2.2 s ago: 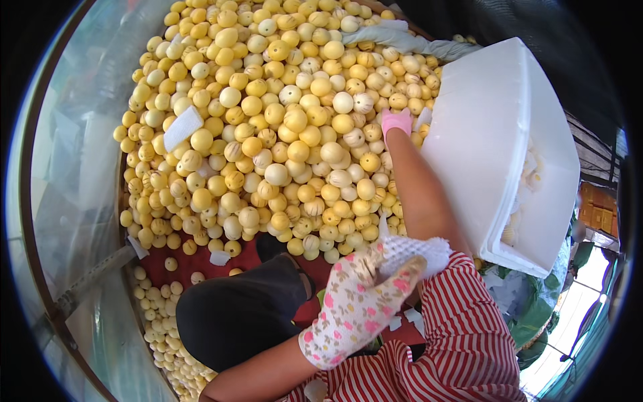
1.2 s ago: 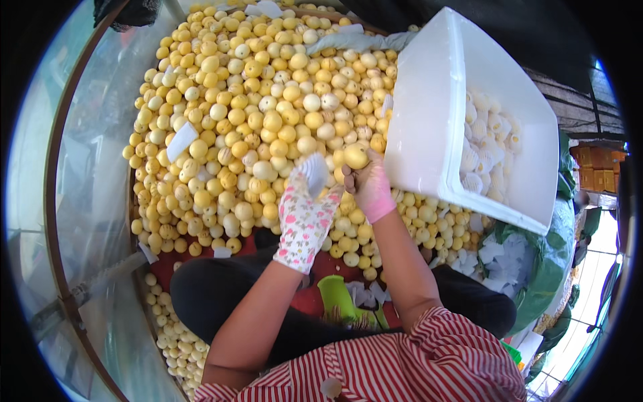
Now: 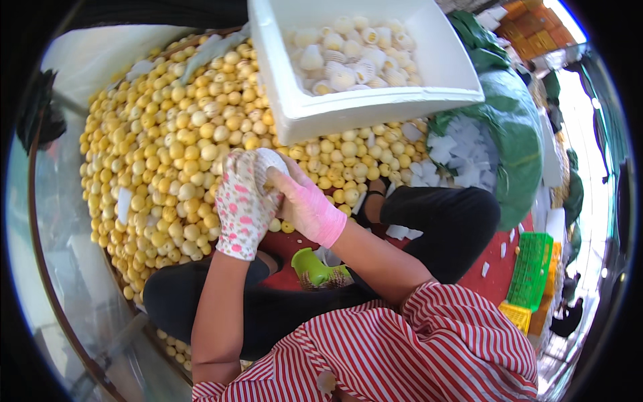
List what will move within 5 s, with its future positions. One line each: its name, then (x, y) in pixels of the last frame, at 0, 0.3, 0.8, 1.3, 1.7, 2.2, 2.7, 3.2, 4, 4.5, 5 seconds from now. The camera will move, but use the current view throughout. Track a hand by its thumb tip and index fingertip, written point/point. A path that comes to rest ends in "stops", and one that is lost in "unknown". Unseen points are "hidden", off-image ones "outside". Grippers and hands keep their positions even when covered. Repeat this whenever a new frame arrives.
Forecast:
white foam net sleeve: (269, 164) (346, 32) hidden hidden hidden hidden hidden hidden hidden hidden hidden
round yellow fruit: (265, 175) (345, 34) hidden hidden hidden hidden hidden hidden hidden hidden hidden
white foam net sleeve: hidden hidden hidden hidden (298, 174) (257, 163) (205, 166) (228, 166) (230, 161) (267, 176) (284, 141)
round yellow fruit: hidden hidden hidden hidden hidden hidden hidden (219, 98) (243, 174) (271, 189) (286, 144)
left hand: (269, 188)/(249, 153) (273, 177)/(249, 137) (289, 175)/(285, 150) (294, 175)/(288, 165) (285, 172)/(284, 166) (235, 168)/(234, 166) (175, 171)/(202, 160) (213, 174)/(220, 169) (254, 183)/(227, 155) (265, 193)/(258, 171) (275, 171)/(240, 124)
right hand: (273, 170)/(267, 155) (366, 98)/(341, 103) (427, 158)/(443, 163) (436, 150)/(440, 151) (298, 167)/(291, 162) (234, 194)/(222, 178) (197, 95)/(192, 80) (211, 103)/(222, 87) (241, 171)/(237, 146) (285, 169)/(273, 164) (304, 108)/(268, 121)

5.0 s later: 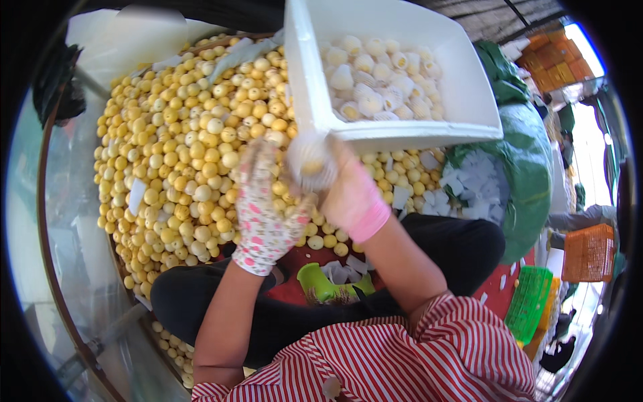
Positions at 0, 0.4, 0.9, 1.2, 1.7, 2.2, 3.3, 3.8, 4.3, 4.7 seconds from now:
white foam net sleeve: (310, 162) (362, 92) hidden hidden hidden hidden hidden hidden hidden hidden
round yellow fruit: (312, 165) (362, 93) hidden hidden hidden hidden hidden hidden hidden hidden
white foam net sleeve: (401, 197) (381, 199) (369, 201) (300, 189) (278, 186) (277, 224) (289, 221) (245, 145) (259, 168) (373, 183)
round yellow fruit: hidden hidden hidden hidden hidden hidden (229, 119) (245, 163) (297, 165) (361, 173)
round yellow fruit: hidden hidden hidden hidden hidden hidden hidden (234, 187) (234, 189) (332, 246)
left hand: (300, 192)/(272, 143) (308, 195)/(297, 157) (298, 194)/(286, 176) (301, 194)/(288, 185) (281, 189)/(280, 182) (175, 137)/(158, 134) (231, 130)/(224, 112) (243, 167)/(252, 172) (247, 153)/(264, 170) (328, 171)/(319, 177)
right hand: (335, 133)/(298, 141) (390, 193)/(396, 188) (375, 195)/(381, 193) (309, 196)/(313, 192) (289, 191)/(283, 189) (284, 225)/(282, 223) (296, 218)/(295, 217) (249, 185)/(265, 147) (321, 170)/(285, 164) (349, 191)/(368, 150)

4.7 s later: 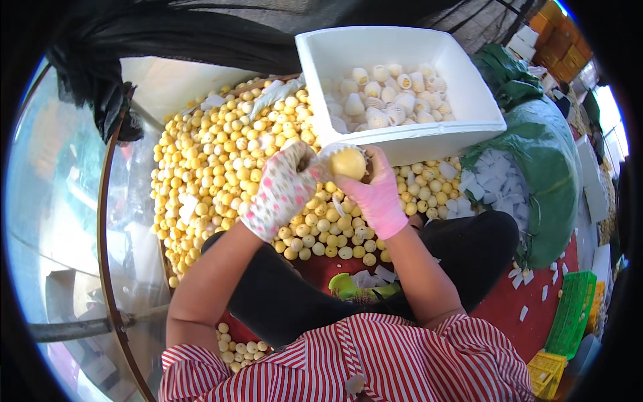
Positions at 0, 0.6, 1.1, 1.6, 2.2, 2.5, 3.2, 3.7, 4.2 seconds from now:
round yellow fruit: (339, 236) (435, 291) (479, 315) hidden hidden hidden hidden hidden hidden
white foam net sleeve: hidden hidden hidden hidden (396, 269) (396, 269) (365, 260) (338, 252) (352, 242)
left hand: (320, 164)/(316, 170) (292, 140)/(324, 150) (345, 167)/(353, 171) (342, 181)/(345, 180) (287, 185)/(306, 184) (290, 184)/(302, 185) (307, 184)/(312, 185) (336, 244)/(339, 241) (346, 237)/(350, 235)
right hand: (338, 178)/(354, 149) (308, 191)/(310, 162) (491, 308)/(485, 309) (569, 269)/(564, 268) (439, 152)/(435, 144) (385, 234)/(387, 234) (387, 261)/(391, 254) (342, 234)/(338, 233) (341, 238)/(338, 228)

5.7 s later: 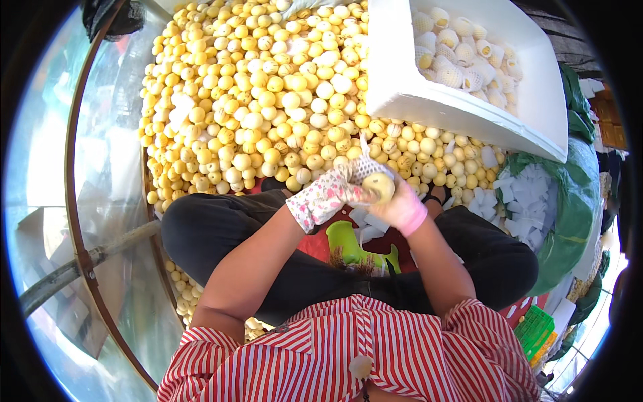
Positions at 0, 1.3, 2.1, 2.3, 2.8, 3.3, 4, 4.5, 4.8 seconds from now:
white foam net sleeve: hidden (370, 214) (367, 192) (375, 188) (325, 165) (362, 167) (380, 163) hidden hidden
round yellow fruit: hidden hidden hidden hidden (357, 157) (363, 182) (379, 170) hidden hidden
white foam net sleeve: hidden hidden hidden hidden (370, 233) (370, 233) (370, 233) (362, 237) (371, 210)
left hand: (374, 196)/(382, 174) (329, 133)/(325, 125) (367, 187)/(366, 190) (374, 191)/(365, 188) (340, 164)/(334, 164) (372, 192)/(366, 167) (376, 183)/(378, 136) (341, 138)/(335, 126) (338, 159)/(335, 151)
right hand: (384, 160)/(354, 163) (371, 212)/(373, 192) (357, 179)/(349, 176) (344, 178)/(338, 168) (354, 161)/(363, 151) (382, 167)/(365, 172) (385, 162)/(374, 147) (369, 236)/(362, 231) (373, 207)/(374, 190)

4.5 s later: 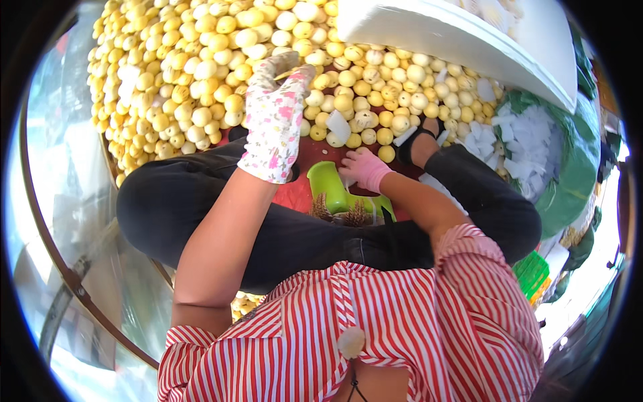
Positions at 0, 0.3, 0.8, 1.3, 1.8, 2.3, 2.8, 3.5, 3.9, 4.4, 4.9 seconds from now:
white foam net sleeve: (348, 177) (355, 147) (342, 90) (293, 66) (275, 75) (276, 61) (305, 68) hidden hidden hidden hidden
round yellow fruit: hidden hidden hidden hidden (283, 26) (292, 79) (309, 80) hidden hidden hidden hidden
white foam net sleeve: (339, 126) (339, 126) (339, 126) (339, 126) (339, 126) (339, 126) (339, 126) (338, 124) (322, 94) (297, 75) (294, 46)
left hand: (306, 69)/(298, 57) (308, 94)/(304, 86) (321, 87)/(325, 94) (286, 66)/(288, 63) (282, 70)/(278, 65) (298, 94)/(278, 53) (319, 96)/(310, 62) (261, 63)/(256, 54) (281, 86)/(277, 78) (286, 64)/(292, 67) (293, 47)/(293, 44)
right hand: (355, 175)/(347, 171) (357, 143)/(356, 125) (341, 87)/(341, 78) (262, 49)/(267, 45) (284, 35)/(281, 17) (292, 73)/(294, 57) (328, 74)/(319, 67) (340, 125)/(347, 98) (332, 91)/(332, 78) (292, 60)/(282, 59) (225, 55)/(219, 37)

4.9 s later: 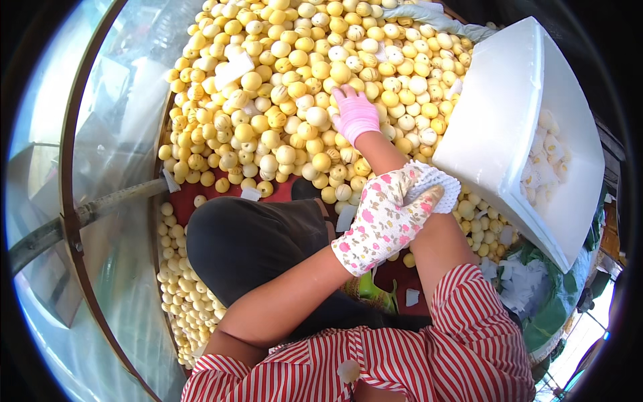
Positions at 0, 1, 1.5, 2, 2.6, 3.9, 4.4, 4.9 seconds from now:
white foam net sleeve: (434, 188) (379, 159) (409, 171) (435, 226) (532, 173) hidden hidden hidden
round yellow fruit: hidden (383, 123) (412, 193) (430, 235) (531, 164) hidden hidden hidden
white foam net sleeve: hidden hidden hidden hidden hidden (402, 186) (386, 157) (363, 136)
round yellow fruit: hidden hidden hidden hidden hidden hidden (366, 91) (393, 137)
left hand: (435, 191)/(432, 183) (386, 168)/(376, 153) (412, 214)/(413, 167) (428, 268)/(445, 220) (401, 158)/(378, 121) (405, 178)/(393, 176) (391, 152)/(387, 144) (395, 156)/(367, 127)
right hand: (334, 112)/(336, 91) (376, 129)/(386, 113) (429, 188)/(424, 159) (448, 223)/(437, 211) (515, 196)/(472, 158) (397, 174)/(389, 162) (362, 101)/(370, 80) (416, 127)/(391, 131)

